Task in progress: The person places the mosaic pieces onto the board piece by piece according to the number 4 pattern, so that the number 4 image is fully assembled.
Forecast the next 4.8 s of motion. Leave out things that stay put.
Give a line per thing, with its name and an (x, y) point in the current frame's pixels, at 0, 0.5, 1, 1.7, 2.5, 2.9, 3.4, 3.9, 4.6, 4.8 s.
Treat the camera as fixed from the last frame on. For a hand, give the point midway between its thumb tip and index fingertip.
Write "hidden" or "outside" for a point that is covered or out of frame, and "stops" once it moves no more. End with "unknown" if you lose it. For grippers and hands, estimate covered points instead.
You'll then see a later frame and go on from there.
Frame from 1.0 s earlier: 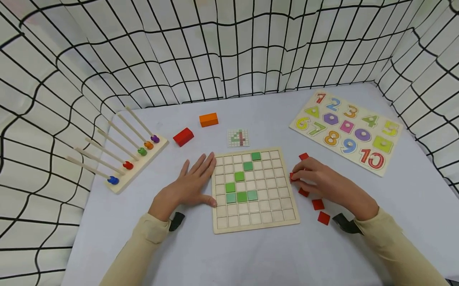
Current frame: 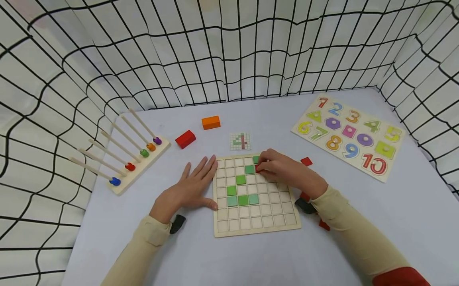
red square mosaic tile: (306, 161) (306, 161) (307, 161) (307, 161) (291, 172) (280, 174) (262, 178) stops
right hand: (250, 173) (252, 174) (269, 170) (292, 162) (278, 174) (268, 177) (251, 180) (250, 179) (271, 181) (276, 182)

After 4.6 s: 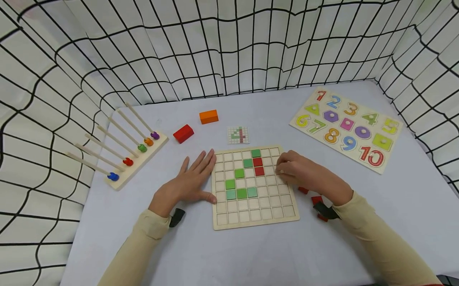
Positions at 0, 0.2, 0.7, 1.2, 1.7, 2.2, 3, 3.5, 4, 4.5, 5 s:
red square mosaic tile: (309, 168) (309, 168) (309, 168) (307, 168) (287, 174) (268, 181) (261, 181) stops
red square mosaic tile: (303, 190) (303, 190) (303, 190) (303, 190) (303, 190) hidden hidden hidden (305, 187) (299, 187) (288, 189)
right hand: (270, 175) (274, 176) (293, 173) (294, 175) (277, 178) (260, 185) (262, 185) (279, 185) (293, 190) (289, 192) (280, 192)

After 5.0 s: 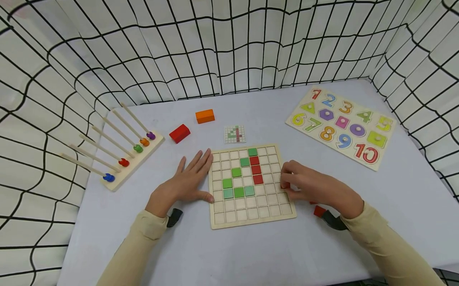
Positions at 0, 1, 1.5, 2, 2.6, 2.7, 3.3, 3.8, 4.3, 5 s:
red square mosaic tile: (285, 187) (259, 190) stops
red square mosaic tile: hidden hidden hidden hidden (314, 197) (314, 198) (300, 196) (280, 196) (262, 200) (262, 200)
right hand: (277, 190) (249, 194) (259, 193) (277, 193) (300, 202) (302, 202) (289, 199) (269, 198) (251, 201) (263, 198)

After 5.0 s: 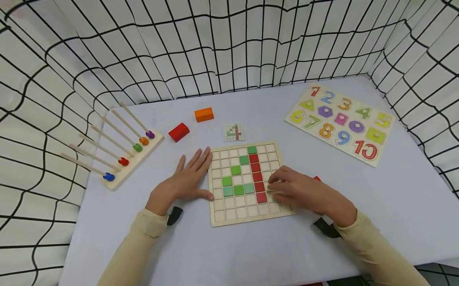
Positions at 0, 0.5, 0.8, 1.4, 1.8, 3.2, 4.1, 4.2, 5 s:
red square mosaic tile: (317, 179) (317, 179) (317, 179) (315, 179) (298, 189) (263, 209) stops
red square mosaic tile: (319, 208) (319, 208) (319, 208) (319, 208) (319, 208) (319, 208) (319, 208) (319, 208) (312, 198)
right hand: (263, 196) (292, 187) (304, 184) (304, 184) (289, 194) (256, 213) (290, 211) (295, 211) (303, 204)

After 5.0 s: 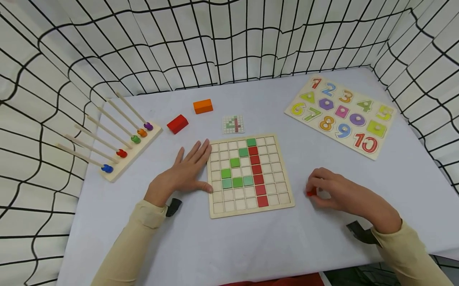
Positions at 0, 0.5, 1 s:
red square mosaic tile: (311, 191) (292, 181) hidden
right hand: (301, 197) (283, 185) unknown

